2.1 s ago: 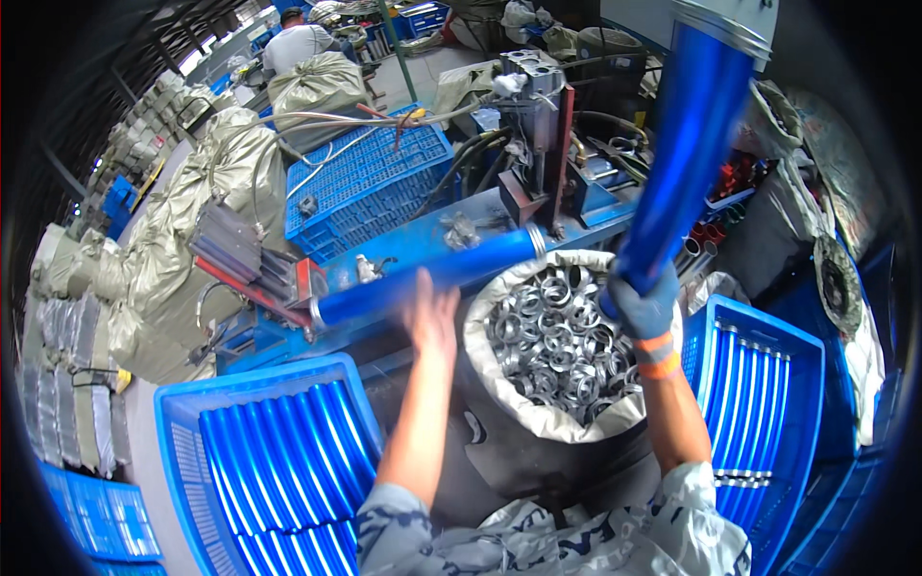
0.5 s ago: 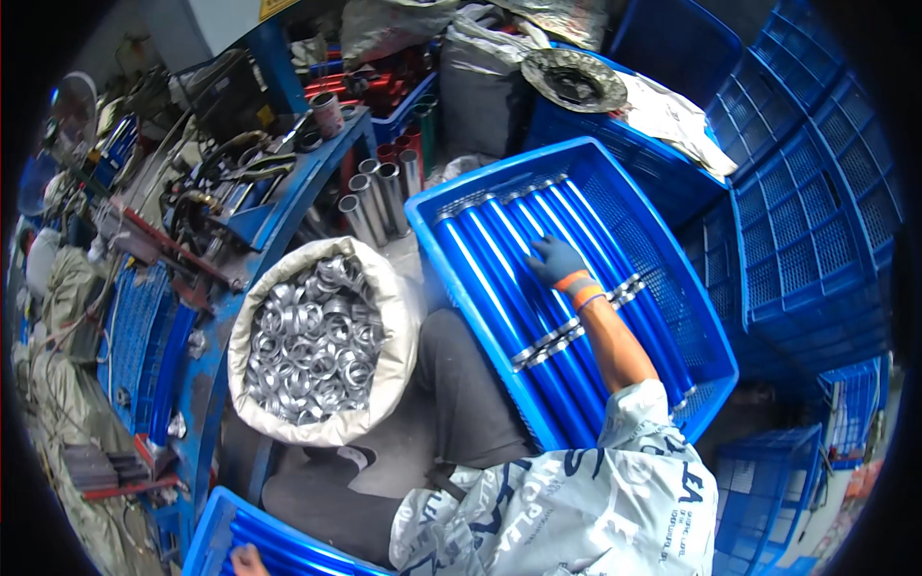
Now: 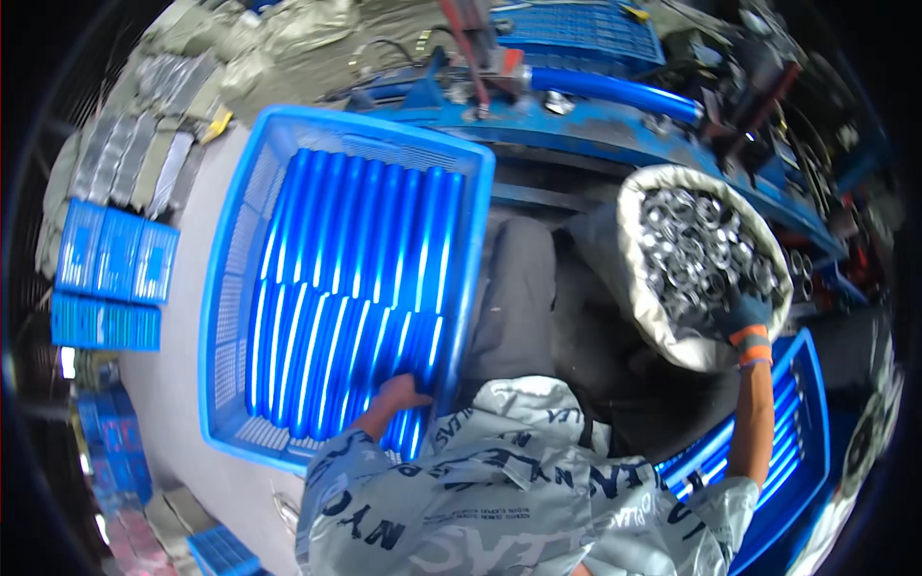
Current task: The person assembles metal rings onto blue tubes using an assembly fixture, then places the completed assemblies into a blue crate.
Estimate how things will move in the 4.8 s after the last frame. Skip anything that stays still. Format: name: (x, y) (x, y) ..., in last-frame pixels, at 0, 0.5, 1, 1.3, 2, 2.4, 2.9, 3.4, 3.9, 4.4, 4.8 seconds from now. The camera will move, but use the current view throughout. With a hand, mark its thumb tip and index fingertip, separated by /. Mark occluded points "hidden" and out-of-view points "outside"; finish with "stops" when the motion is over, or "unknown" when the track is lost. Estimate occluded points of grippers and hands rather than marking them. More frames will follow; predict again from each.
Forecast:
blue tube with metal end rings: (617, 91) (617, 91) (617, 91) (617, 91) (617, 91) (617, 91) (617, 91) (617, 91) (617, 91) (604, 60) (896, 282)
blue metal tube: (419, 382) (433, 312) (620, 253) (633, 286) (646, 283) (588, 226) (632, 241) (612, 227) (573, 192) (498, 191) (650, 109)
silver metal ring: hidden hidden (747, 310) (748, 326) (724, 292) (457, 85) (494, 187) (473, 178) (451, 185) (376, 203) (534, 79)
silver metal ring: hidden hidden hidden hidden hidden (774, 309) (759, 307) (748, 288) (709, 205) (611, 164) (758, 142)
left hand: (431, 405)/(410, 390) (440, 341)/(451, 329) (575, 288)/(594, 237) (599, 299)/(634, 269) (599, 303)/(623, 261) (577, 225)/(589, 201) (598, 223)/(611, 214) (588, 218)/(599, 209) (525, 189)/(550, 183) (457, 200)/(479, 193) (643, 104)/(637, 106)
right hand: (718, 308)/(735, 273) (717, 342)/(738, 336) (754, 307)/(732, 303) (741, 325)/(740, 307) (765, 296)/(781, 283) (762, 303)/(755, 296) (753, 317)/(744, 294) (726, 300)/(731, 279) (701, 170)/(719, 142) (668, 93)/(671, 63) (813, 305)/(837, 286)

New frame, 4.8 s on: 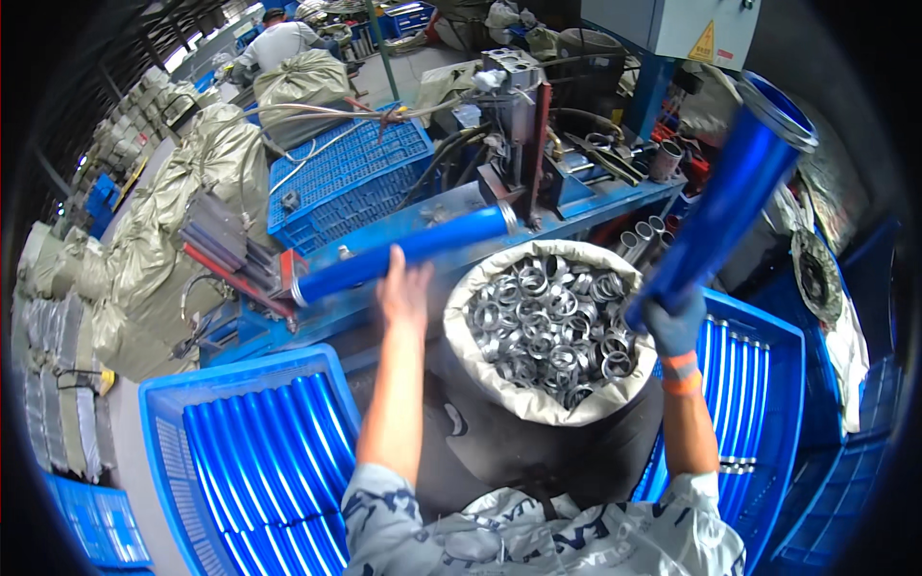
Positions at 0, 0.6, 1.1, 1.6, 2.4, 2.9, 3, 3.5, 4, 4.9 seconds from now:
blue tube with metal end rings: (720, 209) (791, 365) (749, 402) (764, 407) hidden hidden hidden hidden hidden hidden
blue metal tube: (403, 253) (418, 233) (393, 232) stops
blue metal tube: hidden hidden hidden hidden outside (287, 544) (282, 499) (455, 441) (447, 462) (429, 432)
silver metal ring: (298, 292) (331, 268) (313, 271) stops
silver metal ring: (507, 217) (502, 205) (478, 203) stops
silver metal ring: hidden hidden hidden hidden hidden hidden hidden (585, 428) (574, 441) (306, 465)
left hand: (396, 250)/(396, 246) (408, 225)/(415, 239) (319, 336)/(322, 329) (410, 541)/(398, 549) (322, 563)/(298, 562) (325, 548)/(293, 540) (326, 536)/(297, 517) (428, 473)/(410, 429) (422, 477)/(427, 434) (375, 432)/(392, 406)
right hand: (648, 304)/(661, 266) (763, 424)/(780, 410) (733, 434)/(749, 417) (661, 361)/(663, 336) (611, 386)/(618, 367) (603, 354)/(601, 333) (603, 343)/(585, 334) (577, 410)/(545, 391) (550, 442)/(549, 377) (562, 405)/(576, 391)

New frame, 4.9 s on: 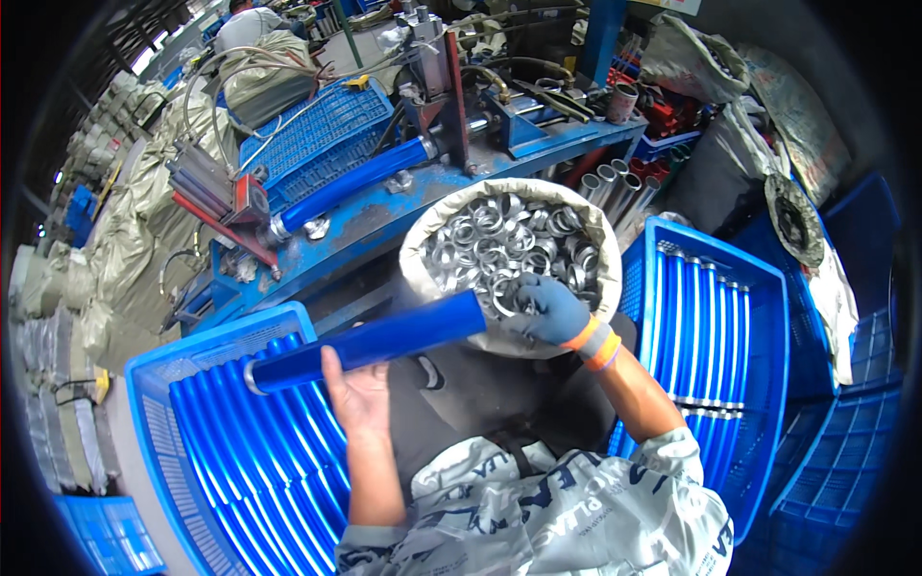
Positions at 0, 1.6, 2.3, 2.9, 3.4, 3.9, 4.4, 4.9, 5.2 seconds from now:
blue metal tube: (350, 183) (350, 183) (318, 173) (691, 142) (736, 319) (732, 334) (740, 320) hidden hidden
blue metal tube: (367, 343) (344, 321) (289, 282) (344, 170) (334, 174) (356, 180) stops
blue metal tube: hidden hidden hidden hidden hidden hidden hidden (313, 471) (389, 356)
silver metal ring: (279, 226) (279, 226) (246, 211) (725, 28) (748, 194) (738, 278) hidden hidden hidden
silver metal ring: (428, 147) (428, 147) (411, 137) (628, 284) (702, 359) (734, 397) hidden hidden hidden
silver metal ring: (254, 377) (233, 355) (208, 343) (267, 221) (274, 223) (282, 225) stops
silver metal ring: (509, 295) (462, 287) (370, 225) (417, 127) (424, 136) (431, 145) stops
silver metal ring: hidden hidden hidden hidden hidden hidden hidden (510, 289) (496, 319)
left hand: (324, 352)/(342, 330) (328, 343)/(339, 326) (293, 327)/(310, 311) (339, 174)/(346, 183) (362, 182)/(375, 185) (305, 296)/(310, 298) (351, 499)/(346, 500) (334, 481)/(325, 469) (353, 408)/(339, 367)
right hand: (511, 325)/(524, 311) (469, 302)/(459, 266) (386, 163)/(374, 128) (641, 249)/(653, 215) (746, 340)/(769, 322) (721, 369)/(736, 354) (599, 285)/(598, 262) (510, 315)/(508, 297) (498, 355)/(499, 264)

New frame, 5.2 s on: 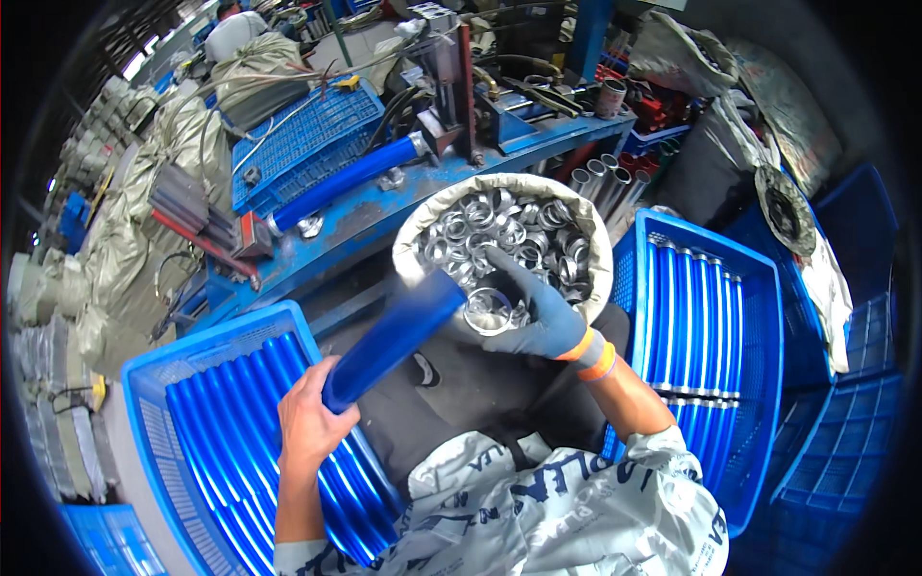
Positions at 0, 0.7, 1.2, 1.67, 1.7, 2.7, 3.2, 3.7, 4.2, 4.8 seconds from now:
blue metal tube: (343, 181) (343, 181) (343, 181) (343, 181) (343, 181) (315, 186) (303, 169) (717, 170) (746, 264) (751, 334)
blue metal tube: (382, 350) (392, 371) (279, 388) (368, 346) (370, 345) (297, 346) (320, 292) (331, 186) (356, 178) (347, 179)
silver metal ring: (272, 226) (272, 226) (272, 226) (272, 226) (272, 226) (252, 227) (224, 214) (760, 60) (761, 167) (756, 277)
silver metal ring: (418, 144) (418, 144) (418, 144) (418, 144) (418, 144) (393, 145) (485, 187) (626, 269) (714, 347) (757, 392)
silver metal ring: (487, 310) (460, 324) (156, 341) (250, 377) (251, 380) (227, 411) (233, 338) (257, 234) (280, 218) hidden
silver metal ring: hidden hidden hidden (509, 283) (503, 287) (364, 281) (405, 243) (408, 142) (433, 140) hidden
left hand: (347, 402)/(333, 362) (356, 416)/(347, 377) (308, 404)/(294, 374) (348, 356)/(356, 330) (349, 354)/(358, 329) (280, 364)/(300, 343) (313, 299)/(322, 289) (340, 168)/(349, 183) (359, 167)/(367, 182) (331, 207)/(330, 217)
right hand: (490, 345)/(488, 255) (475, 331)/(459, 291) (520, 239)/(522, 236) (534, 286)/(512, 276) (525, 292)/(507, 277) (353, 182)/(343, 149) (391, 149)/(374, 102) (664, 240)/(674, 217) (729, 318)/(753, 299) (732, 356)/(751, 340)

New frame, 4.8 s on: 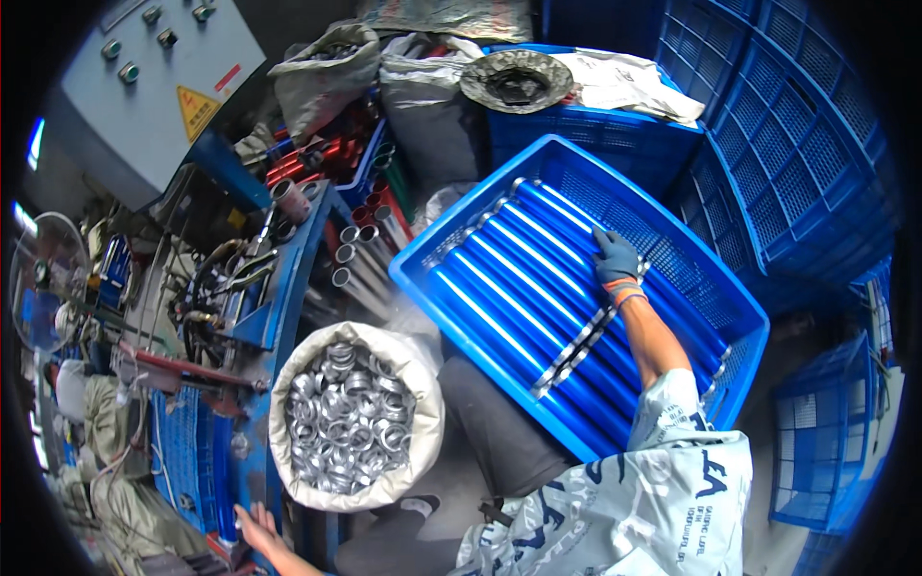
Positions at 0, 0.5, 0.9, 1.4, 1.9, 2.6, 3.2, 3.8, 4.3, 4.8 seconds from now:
blue metal tube: (583, 228) (621, 229) (621, 229) (621, 229) hidden hidden hidden hidden hidden hidden
silver metal ring: hidden hidden hidden hidden hidden hidden hidden (339, 517) (358, 526) (360, 521)
left hand: (235, 511)/(244, 509) (310, 514)/(306, 512) (314, 533)/(311, 528) (319, 535)/(313, 526) outside outside outside outside outside outside
right hand: (591, 257)/(590, 228) (522, 304)/(521, 280) (640, 277)/(640, 277) (618, 307)/(617, 298) (390, 459)/(361, 439) (408, 439)/(406, 433) (390, 467)/(385, 456) (353, 520)/(330, 503) (374, 542)/(329, 496) (366, 529)/(340, 503)

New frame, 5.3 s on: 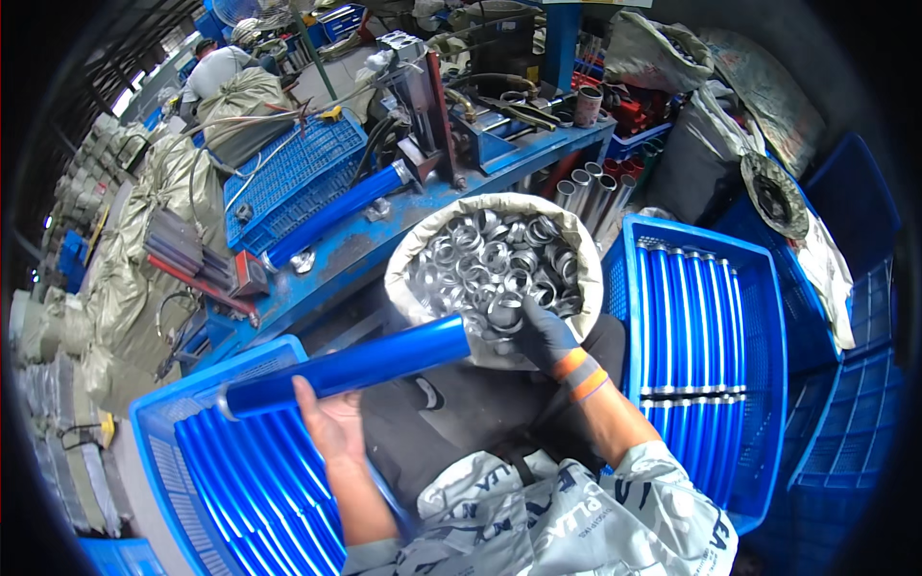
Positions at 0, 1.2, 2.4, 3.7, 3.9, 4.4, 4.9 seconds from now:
blue metal tube: (334, 213) (334, 213) (345, 206) (692, 208) (766, 279) (762, 330) (751, 324)
blue metal tube: (349, 369) (356, 370) (275, 323) (324, 211) (339, 206) (372, 200) (372, 200)
silver metal ring: (268, 262) (268, 262) (281, 247) (693, 74) (810, 167) (762, 273) (752, 271)
silver metal ring: (402, 171) (402, 171) (413, 160) (645, 347) hidden hidden hidden
silver metal ring: (226, 402) (252, 420) (229, 406) (258, 264) hidden hidden hidden
silver metal ring: (506, 312) (471, 321) (361, 275) (399, 173) hidden hidden hidden
left hand: (295, 380)/(310, 357) (328, 391)/(341, 371) (268, 371)/(279, 353) (321, 208)/(330, 226) (332, 205)/(339, 217) (337, 276)/(340, 286) (402, 335)/(387, 337)
right hand: (521, 300)/(492, 306) (479, 343)/(473, 285) (371, 193)/(361, 163) (675, 293)/(695, 266) (732, 322)/(761, 303) (757, 367)/(773, 348) (750, 347)/(761, 343)

